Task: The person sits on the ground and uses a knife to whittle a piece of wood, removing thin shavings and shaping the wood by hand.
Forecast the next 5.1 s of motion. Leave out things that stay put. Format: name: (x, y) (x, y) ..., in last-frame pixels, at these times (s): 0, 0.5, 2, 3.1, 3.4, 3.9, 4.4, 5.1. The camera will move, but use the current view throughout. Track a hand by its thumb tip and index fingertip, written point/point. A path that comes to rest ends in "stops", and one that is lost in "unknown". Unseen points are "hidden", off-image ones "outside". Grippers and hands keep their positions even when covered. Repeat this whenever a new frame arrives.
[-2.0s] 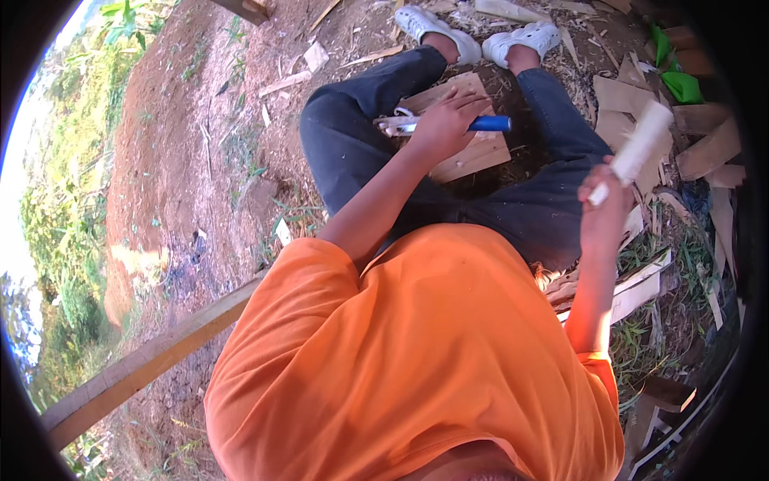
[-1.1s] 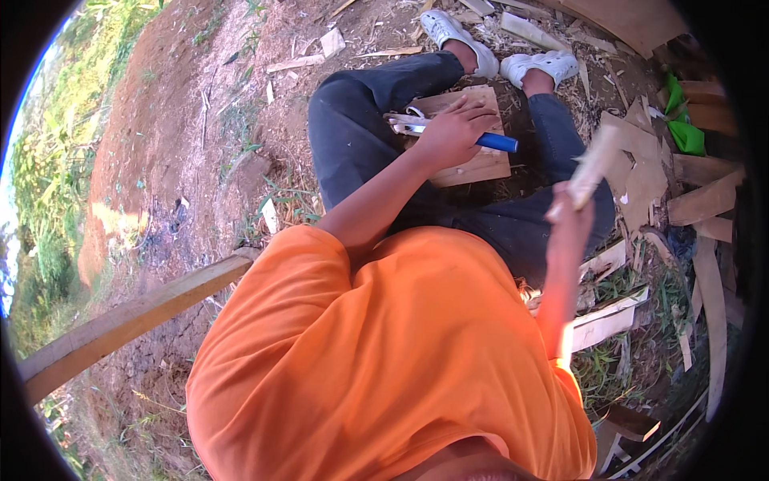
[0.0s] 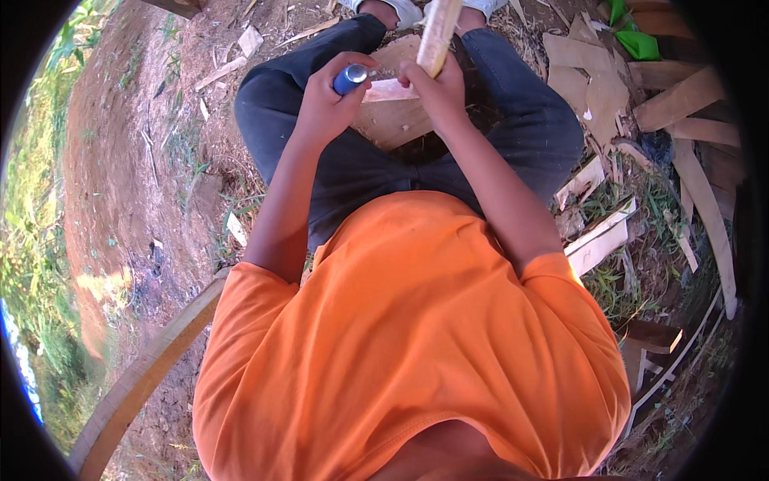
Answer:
blue-handled chisel: (347, 81) (259, 101) (317, 75) (303, 84) (331, 155) (297, 150) (296, 109) (263, 92)
wooden stick mallet: (439, 30) (425, 44) (510, 59) (504, 80) (500, 101) (477, 109) (473, 108) (467, 109)
tapered wood workpiece: (384, 90) (369, 96) (407, 88) (351, 109) (373, 152) (355, 148) (343, 115) (327, 127)
left hand: (361, 83)/(372, 66) (289, 80)/(291, 70) (350, 70)/(337, 51) (358, 112)/(307, 67) (403, 178)/(334, 133) (340, 155)/(298, 132) (347, 130)/(298, 85) (293, 90)/(271, 79)
right hand: (405, 63)/(412, 57) (402, 71)/(411, 64) (466, 84)/(485, 80) (469, 89)/(468, 88) (467, 120)/(466, 121) (446, 127)/(448, 127) (443, 131)/(446, 130) (437, 138)/(442, 137)

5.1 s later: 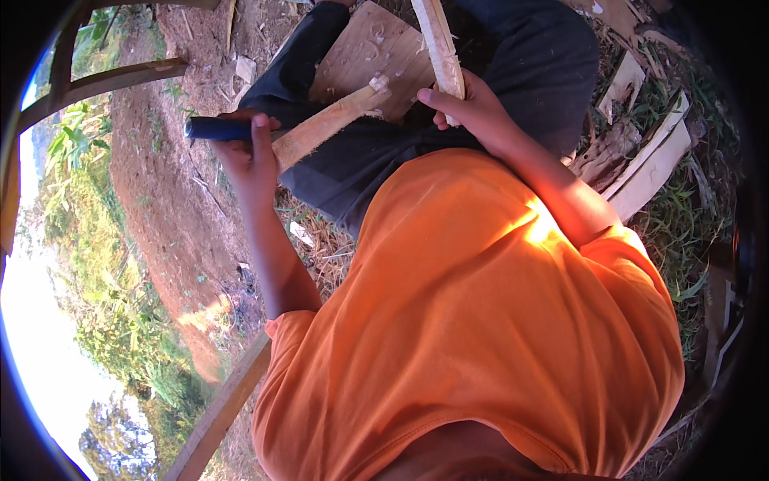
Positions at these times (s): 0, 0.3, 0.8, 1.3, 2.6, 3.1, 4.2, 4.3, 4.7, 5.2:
blue-handled chisel: (238, 130) (205, 158) (223, 116) (287, 143) (282, 121) (284, 94) (261, 74) (255, 70) (210, 116) (174, 147)
wooden stick mallet: (441, 51) (433, 50) (434, 57) (425, 62) (444, 6) (399, 23) (392, 65) (400, 60) (349, 35) (347, 24)
tapered wood workpiece: (327, 123) (316, 117) (316, 117) (316, 117) (316, 117) (316, 117) (328, 94) (333, 89) (296, 79) (285, 94)
left hand: (261, 116)/(241, 115) (191, 161)/(192, 135) (205, 125)/(221, 104) (292, 155)/(285, 123) (277, 93)/(298, 107) (287, 86)/(288, 77) (283, 62)/(261, 81) (282, 58)/(260, 75) (234, 90)/(211, 110) (176, 125)/(170, 126)
right hand: (421, 95)/(432, 90) (415, 97)/(427, 92) (416, 98)/(429, 95) (410, 105)/(425, 99) (445, 48)/(451, 27) (411, 69)/(413, 41) (397, 93)/(402, 78) (401, 91)/(405, 77) (352, 77)/(359, 49) (358, 61)/(360, 39)

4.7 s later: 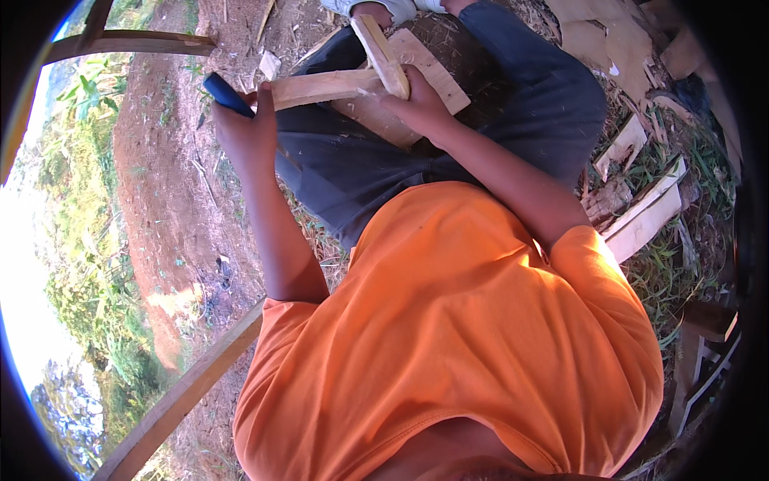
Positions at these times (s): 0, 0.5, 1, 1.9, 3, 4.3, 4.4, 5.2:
blue-handled chisel: (238, 103) (198, 124) (271, 87) (296, 85) (294, 84) (295, 87) (295, 87) hidden
wooden stick mallet: (382, 58) (383, 48) (476, 59) (191, 101) hidden (203, 85) (204, 80) (179, 108)
tapered wood workpiece: (322, 88) (305, 101) (320, 94) stops
left hand: (267, 84)/(240, 98) (206, 103)/(199, 102) (248, 73)/(266, 80) (276, 74)/(284, 73) (297, 71)/(296, 66) (268, 75)/(273, 79) (266, 76)/(271, 79) (279, 79)/(271, 76)
right hand: (377, 99)/(388, 73) (386, 84)/(391, 64) (467, 87)/(470, 72) (247, 94)/(195, 66) (198, 129)/(154, 103) (232, 98)/(198, 51) (233, 94)/(199, 48) (230, 114)/(194, 92)

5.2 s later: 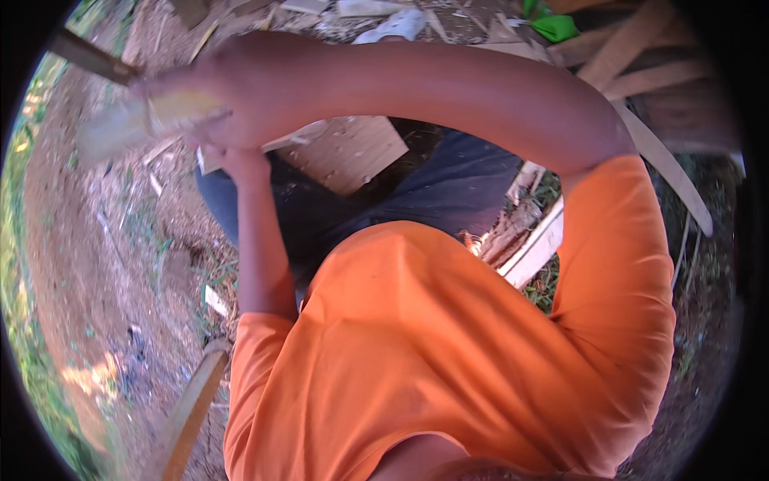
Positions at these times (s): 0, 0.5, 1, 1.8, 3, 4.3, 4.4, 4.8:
blue-handled chisel: hidden hidden (249, 117) (226, 140) (244, 147) (391, 121) (390, 121) (384, 126)
wooden stick mallet: (154, 119) (143, 157) (230, 86) (413, 86) (116, 119) (399, 99) (398, 99) (389, 99)
tapered wood workpiece: (276, 141) (276, 141) (276, 141) (264, 141) stops
left hand: (231, 117)/(220, 113) (244, 117)/(221, 109) (265, 104)/(257, 98) (179, 133)/(178, 136) (248, 130)/(249, 133) (467, 214)/(475, 63) (463, 224)/(473, 76) (404, 231)/(339, 56)
right hand: (217, 140)/(173, 103) (216, 155)/(177, 128) (269, 101)/(231, 61) (426, 118)/(422, 83) (196, 132)/(137, 47) (395, 140)/(389, 124) stops

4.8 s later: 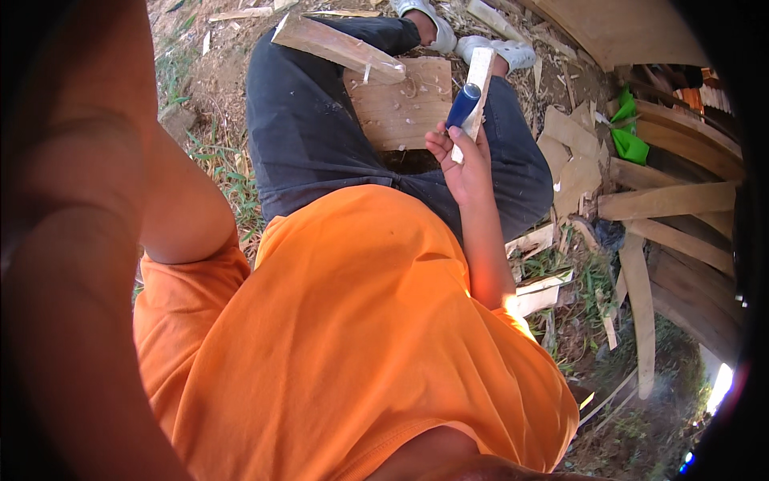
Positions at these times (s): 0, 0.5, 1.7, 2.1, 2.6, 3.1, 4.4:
blue-handled chisel: (458, 113) (385, 62) (322, 14) (323, 13) (342, 27) (324, 15) (326, 16)
wooden stick mallet: (478, 96) (407, 40) outside outside hidden hidden hidden
left hand: (522, 151)/outside (392, 76)/(385, 48) (336, 7)/outside (338, 6)/outside (358, 20)/(344, 14) (337, 8)/outside (339, 9)/(326, 1)
right hand: (454, 131)/(457, 118) (392, 81)/(398, 65) outside outside outside outside outside

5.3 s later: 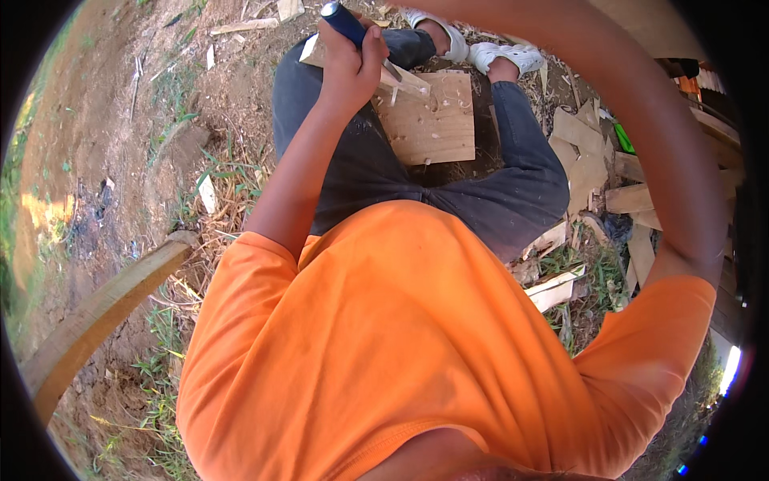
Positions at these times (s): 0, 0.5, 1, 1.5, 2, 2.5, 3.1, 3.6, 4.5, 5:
blue-handled chisel: (362, 38) (372, 33) (366, 38) (373, 41) (380, 41) (374, 43) (384, 52) (406, 59) (412, 62) (399, 61)
wooden stick mallet: hidden hidden hidden (344, 3) (370, 3) outside (368, 14) (393, 21) (445, 3) (515, 54)
left hand: (377, 30)/(364, 24) (386, 28)/(372, 19) (382, 31)/(362, 21) (383, 31)/(370, 21) (391, 35)/(377, 26) (387, 39)/(374, 25) (397, 42)/(382, 27) (404, 40)/(392, 29) (430, 58)/(424, 55) (399, 19)/(393, 44)
right hand: (422, 5)/outside outside outside (414, 1)/outside (444, 12)/outside (415, 12)/outside (424, 31)/outside (434, 45)/(439, 31) (489, 80)/(479, 36) (523, 128)/(521, 81)

